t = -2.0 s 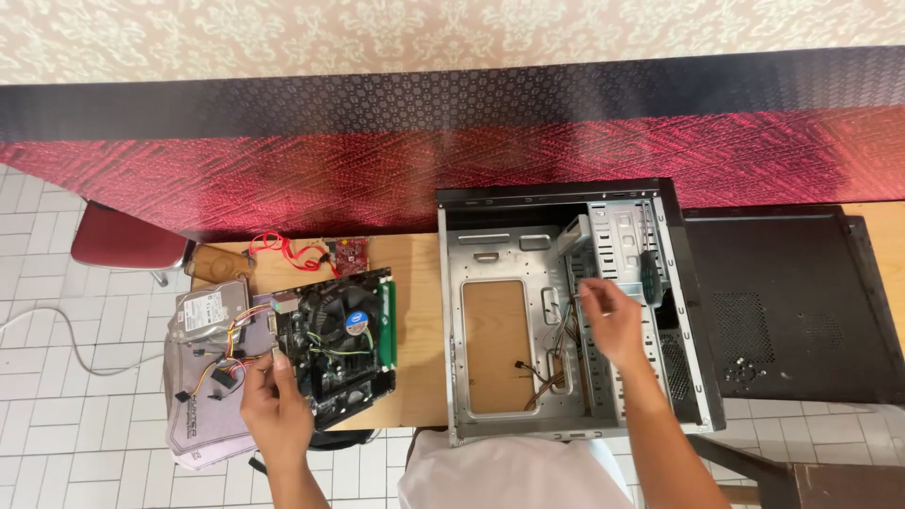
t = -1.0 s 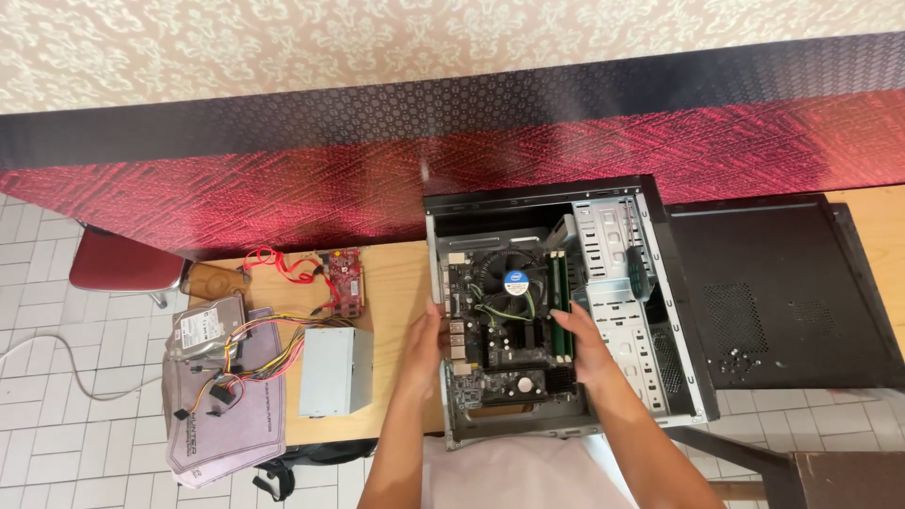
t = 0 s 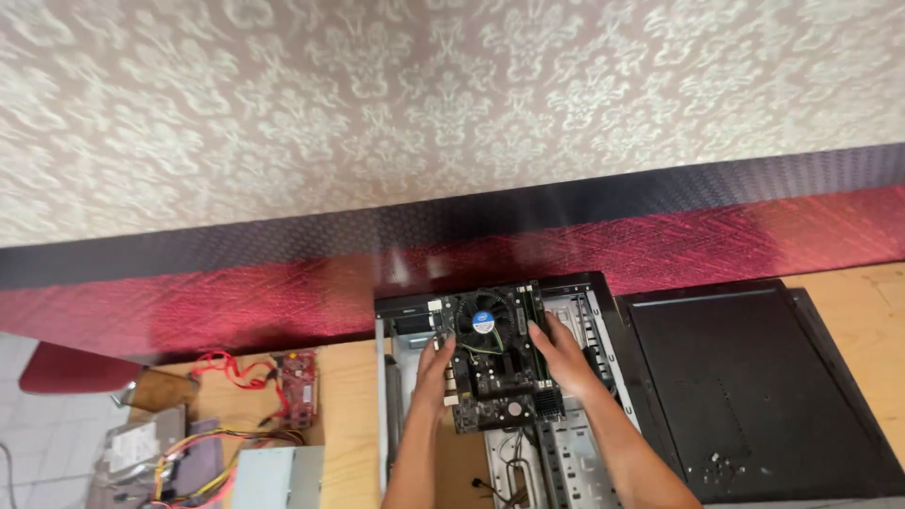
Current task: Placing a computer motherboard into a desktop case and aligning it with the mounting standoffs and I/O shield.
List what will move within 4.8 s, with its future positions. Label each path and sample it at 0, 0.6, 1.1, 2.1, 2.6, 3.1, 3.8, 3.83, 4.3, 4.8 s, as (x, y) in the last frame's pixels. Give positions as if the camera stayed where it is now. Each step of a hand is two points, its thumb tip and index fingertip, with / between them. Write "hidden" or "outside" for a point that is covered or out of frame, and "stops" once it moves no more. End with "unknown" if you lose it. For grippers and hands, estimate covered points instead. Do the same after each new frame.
black motherboard with CPU fan: (495, 355) (512, 360) (512, 363) (512, 369) (510, 366) (511, 366) (510, 367) (511, 368) (515, 368) (506, 392)
left hand: (452, 339)/(433, 339) (486, 358)/(446, 345) (483, 360)/(466, 339) (478, 365)/(451, 354) (479, 365)/(453, 357) (482, 368)/(457, 359) (480, 362)/(453, 373) (481, 363)/(453, 374) (488, 367)/(457, 360) (470, 350)/(481, 356)
right hand: (533, 327)/(546, 310) (557, 335)/(566, 319) (561, 339)/(572, 324) (556, 341)/(563, 327) (553, 342)/(542, 334) (558, 340)/(544, 323) (561, 350)/(548, 335) (562, 350)/(549, 336) (561, 349)/(550, 346) (557, 373)/(584, 375)

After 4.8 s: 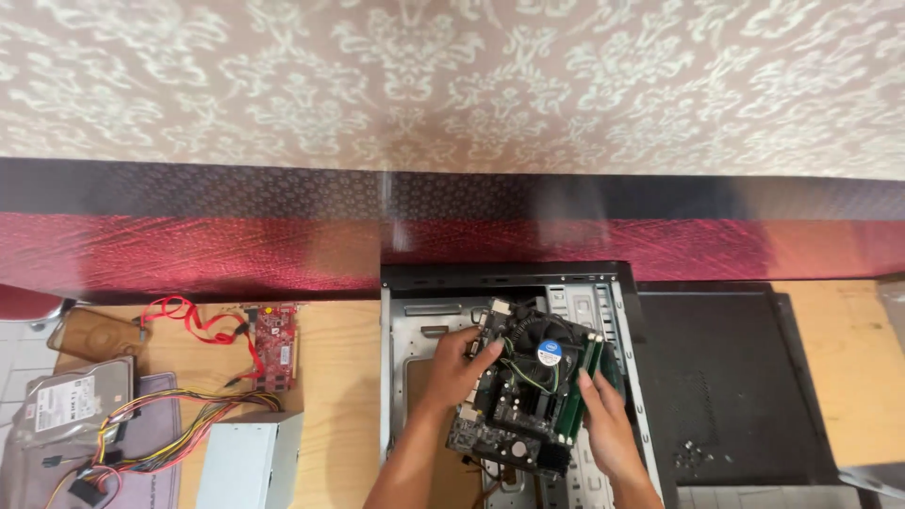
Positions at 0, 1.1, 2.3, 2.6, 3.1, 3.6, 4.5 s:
black motherboard with CPU fan: (526, 386) (562, 444) (477, 440) (480, 443) (479, 437) (484, 459) (523, 424)
left hand: (501, 342)/(507, 347) (495, 345)/(531, 364) (450, 318)/(487, 345) (451, 321)/(485, 347) (431, 351)/(500, 341) (446, 367)/(498, 399) (426, 456)/(487, 381)
right hand: (583, 373)/(598, 372) (567, 420)/(536, 411) (476, 408)/(454, 419) (474, 408)/(452, 426) (468, 417)/(451, 425) (466, 426)/(460, 439) (536, 379)/(505, 394)

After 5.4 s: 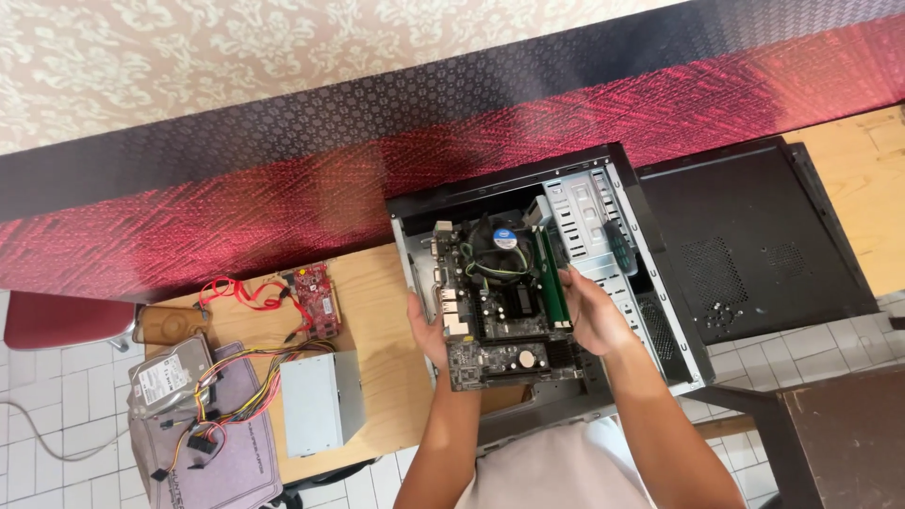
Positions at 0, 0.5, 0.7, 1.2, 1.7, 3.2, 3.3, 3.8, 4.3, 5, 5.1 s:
black motherboard with CPU fan: (503, 298) (526, 292) (528, 290) (510, 302) (450, 350) (525, 337) (521, 328) (505, 284) (504, 277) (490, 293) (487, 293)
left hand: (449, 310)/(416, 292) (441, 290)/(449, 284) (457, 275)/(456, 276) (447, 289)/(478, 276) (445, 290)/(489, 284) (470, 285)/(480, 281) (465, 282)/(476, 279) (451, 276)/(456, 274) (487, 289)/(456, 268) (397, 310)/(397, 305) (396, 311)/(399, 306)
right hand: (582, 270)/(552, 271) (586, 281)/(584, 263) (578, 293)/(580, 267) (522, 328)/(529, 280) (487, 394)/(468, 318) (569, 252)/(519, 247) (562, 258)/(540, 217) (546, 338)/(555, 250) (539, 267)/(538, 263) (525, 268)/(531, 295) (515, 266)/(520, 290)

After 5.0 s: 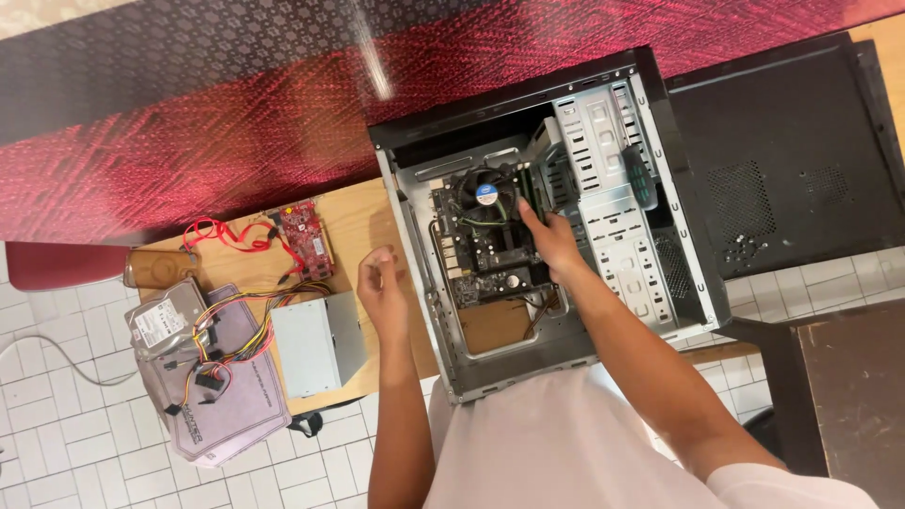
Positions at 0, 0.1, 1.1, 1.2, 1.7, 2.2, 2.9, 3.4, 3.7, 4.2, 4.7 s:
black motherboard with CPU fan: (489, 232) (486, 232) (470, 247) (472, 246) (470, 245) (470, 247) (467, 246) (473, 243) (476, 241) (493, 230) (488, 242)
left hand: (386, 255)/(387, 249) (386, 255)/(390, 249) (397, 255)/(406, 244) (397, 252)/(405, 242) (398, 256)/(406, 244) (396, 260)/(413, 254) (386, 254)/(411, 262) (401, 270)/(407, 262) (399, 274)/(411, 271) (400, 266)/(413, 256) (420, 247)/(400, 224)
right hand: (528, 203)/(535, 233) (517, 201)/(523, 227) (496, 216)/(508, 237) (496, 217)/(508, 239) (498, 218)/(507, 243) (499, 220)/(508, 244) (498, 221)/(508, 243) (504, 214)/(513, 237) (501, 211)/(513, 233) (513, 204)/(531, 216) (485, 215)/(491, 201)

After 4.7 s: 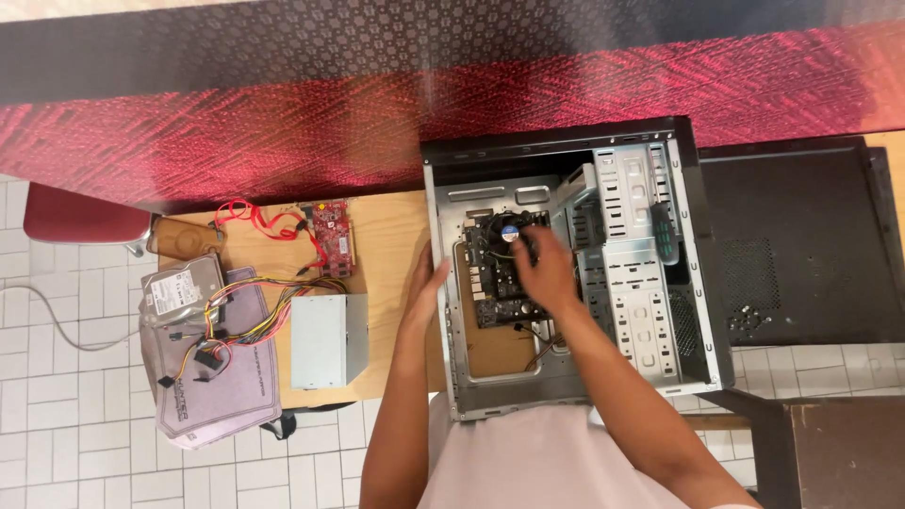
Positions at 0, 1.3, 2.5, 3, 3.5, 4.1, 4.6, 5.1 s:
silver metal I/O shield: hidden (453, 269) (453, 272) (458, 272) (477, 290) (518, 336) (506, 331) (470, 332)
left hand: (448, 261)/(430, 236) (440, 260)/(429, 263) (442, 257)/(429, 268) (443, 255)/(442, 262) (451, 289)/(410, 273) (499, 349)/(505, 334) (495, 350)/(498, 333) (482, 341)/(486, 350)
right hand: (515, 241)/(522, 230) (449, 270)/(449, 269) (451, 272)/(451, 278) (457, 273)/(456, 277) (485, 279)/(487, 277) (528, 313)/(529, 329) (546, 291)/(562, 271) (537, 294)/(564, 274)

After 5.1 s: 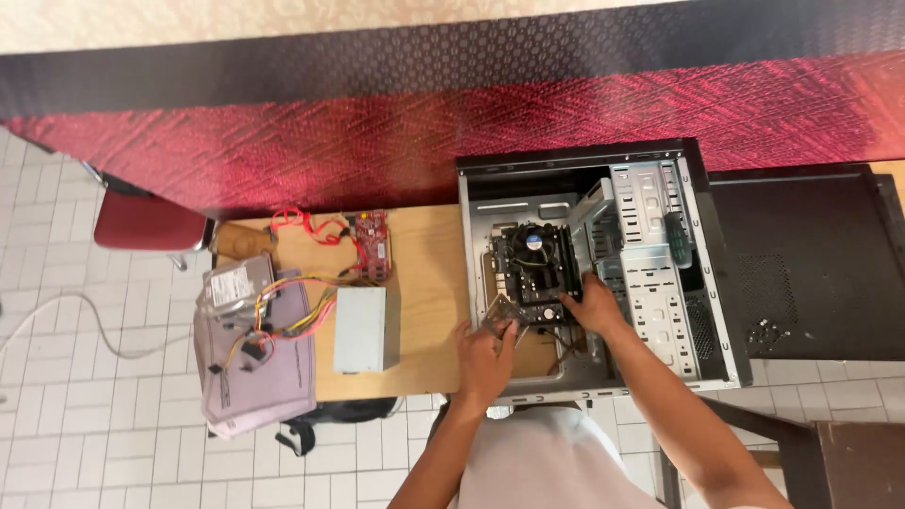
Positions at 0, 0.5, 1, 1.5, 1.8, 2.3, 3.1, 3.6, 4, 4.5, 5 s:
black motherboard with CPU fan: (533, 274) (533, 276) (543, 278) (552, 272) stops
silver metal I/O shield: (501, 318) (500, 310) (497, 300) (509, 296) (514, 293) (508, 283) (476, 299) stops
left hand: (512, 325)/(515, 336) (511, 309)/(513, 310) (510, 308)/(505, 310) (508, 307)/(503, 303) (512, 309)/(505, 297) (523, 310)/(511, 296) (472, 292)/(460, 289) (455, 304)/(446, 298) (458, 304)/(448, 298) (468, 300)/(466, 305) (470, 305)/(454, 284)
right hand: (561, 295)/(585, 279) (564, 286)/(576, 290) (576, 295)/(584, 295) (533, 286)/(524, 288) (530, 283)/(531, 294) (505, 284)/(496, 295) (473, 278)/(468, 275) (477, 289)/(467, 284) (490, 297)/(475, 283) (498, 323)/(471, 300) (489, 307)/(477, 279)

